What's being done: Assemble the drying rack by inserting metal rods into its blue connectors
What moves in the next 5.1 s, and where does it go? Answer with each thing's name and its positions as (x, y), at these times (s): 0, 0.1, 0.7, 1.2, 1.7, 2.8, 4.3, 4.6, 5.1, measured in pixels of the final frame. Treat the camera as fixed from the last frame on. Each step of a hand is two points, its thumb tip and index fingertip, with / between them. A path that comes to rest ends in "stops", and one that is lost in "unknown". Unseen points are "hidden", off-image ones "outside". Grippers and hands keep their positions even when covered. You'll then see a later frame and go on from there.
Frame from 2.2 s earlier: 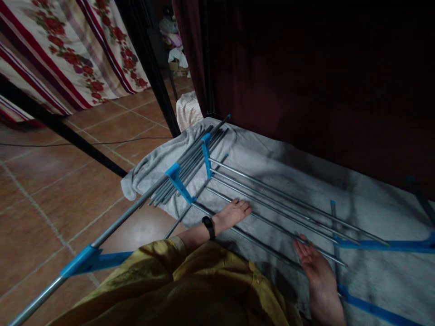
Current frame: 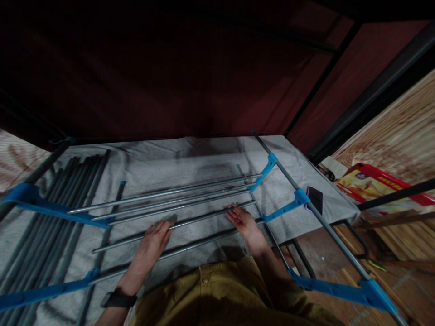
silver metal rod: (189, 222) (189, 222) (191, 218) (197, 215) (203, 215) (190, 223) (209, 196) (187, 217) (190, 223)
left hand: (171, 232)/(174, 227) (171, 231)/(174, 228) (170, 229)/(175, 225) (165, 230)/(174, 224) (176, 227)/(181, 222) (156, 236)/(159, 232) (176, 216)/(187, 203) (177, 227)/(190, 215) (185, 230)/(192, 222)
right hand: (234, 208)/(237, 207) (234, 208)/(237, 207) (238, 205)/(240, 204) (242, 201)/(242, 198) (236, 207)/(237, 204) (237, 210)/(237, 209) (225, 220)/(226, 207) (230, 216)/(229, 207) (234, 210)/(233, 208)

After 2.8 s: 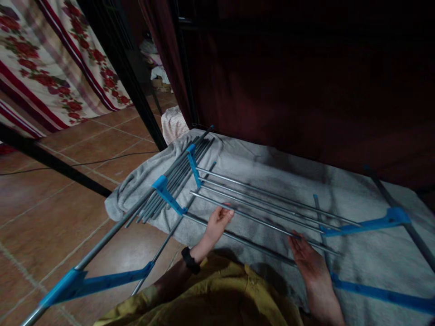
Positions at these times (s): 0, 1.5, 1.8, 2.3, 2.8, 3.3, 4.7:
silver metal rod: (253, 218) (298, 207) (257, 213) (251, 218) stops
left hand: (232, 211)/(232, 210) (260, 206)/(272, 201) (247, 215)/(259, 212) (247, 221)/(254, 219) (229, 214)/(238, 213) (231, 216)/(237, 217) (231, 215)/(239, 213)
right hand: (303, 240)/(301, 238) (292, 240)/(296, 227) (297, 239)/(298, 230) (300, 237)/(299, 234) (305, 243)/(304, 240) (303, 242)/(302, 240) (299, 239)/(301, 239)

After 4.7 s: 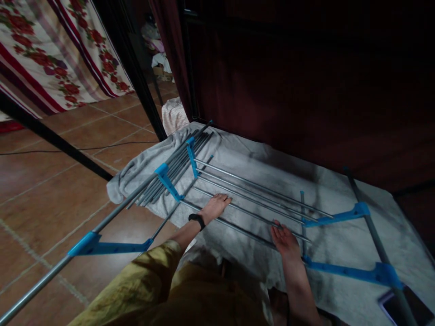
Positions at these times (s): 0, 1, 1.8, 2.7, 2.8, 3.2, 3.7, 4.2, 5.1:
left hand: (223, 204)/(231, 202) (225, 205)/(231, 203) (226, 209)/(232, 207) (226, 206)/(230, 207) (225, 206)/(230, 207) (227, 207)/(229, 207) (224, 204)/(225, 199) (221, 200)/(224, 199) (216, 198)/(215, 198)
right hand: (282, 227)/(284, 228) (281, 228)/(284, 227) (283, 233)/(285, 227) (288, 233)/(290, 226) (289, 234)/(291, 226) unknown

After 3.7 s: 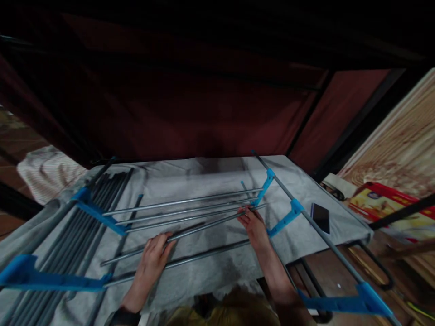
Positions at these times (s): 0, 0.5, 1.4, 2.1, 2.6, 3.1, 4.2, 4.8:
silver metal rod: (198, 229) (190, 233) (198, 235) (203, 232) (202, 234) (202, 228) (146, 211) (223, 207)
left hand: (173, 244)/(173, 238) (168, 242)/(172, 238) (158, 245)/(158, 245) (152, 240)/(152, 244) (153, 240)/(151, 249) (156, 237)/(157, 236) (185, 221)/(184, 211) (181, 232)/(192, 215)
right hand: (246, 210)/(247, 208) (248, 214)/(249, 214) (249, 224)/(245, 217) (249, 224)/(247, 220) unknown

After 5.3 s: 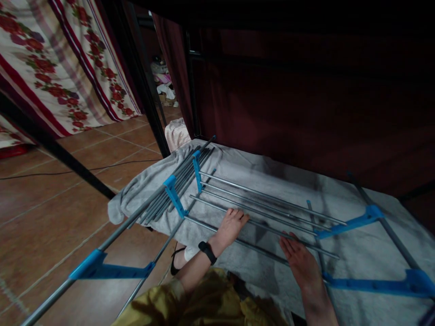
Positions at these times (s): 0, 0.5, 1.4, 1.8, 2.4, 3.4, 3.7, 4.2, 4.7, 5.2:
left hand: (243, 222)/(250, 219) (238, 222)/(244, 220) (231, 220)/(238, 220) (231, 218)/(239, 217) (231, 217)/(236, 214) (231, 216)/(235, 216) (231, 216)/(235, 216) (232, 219)/(237, 218) stops
right hand: (295, 245)/(292, 237) (296, 244)/(296, 240) (300, 245)/(300, 242) (298, 241)/(300, 240) (294, 237)/(297, 237) (294, 237)/(296, 237) (294, 238)/(296, 236) (295, 241)/(297, 239) stops

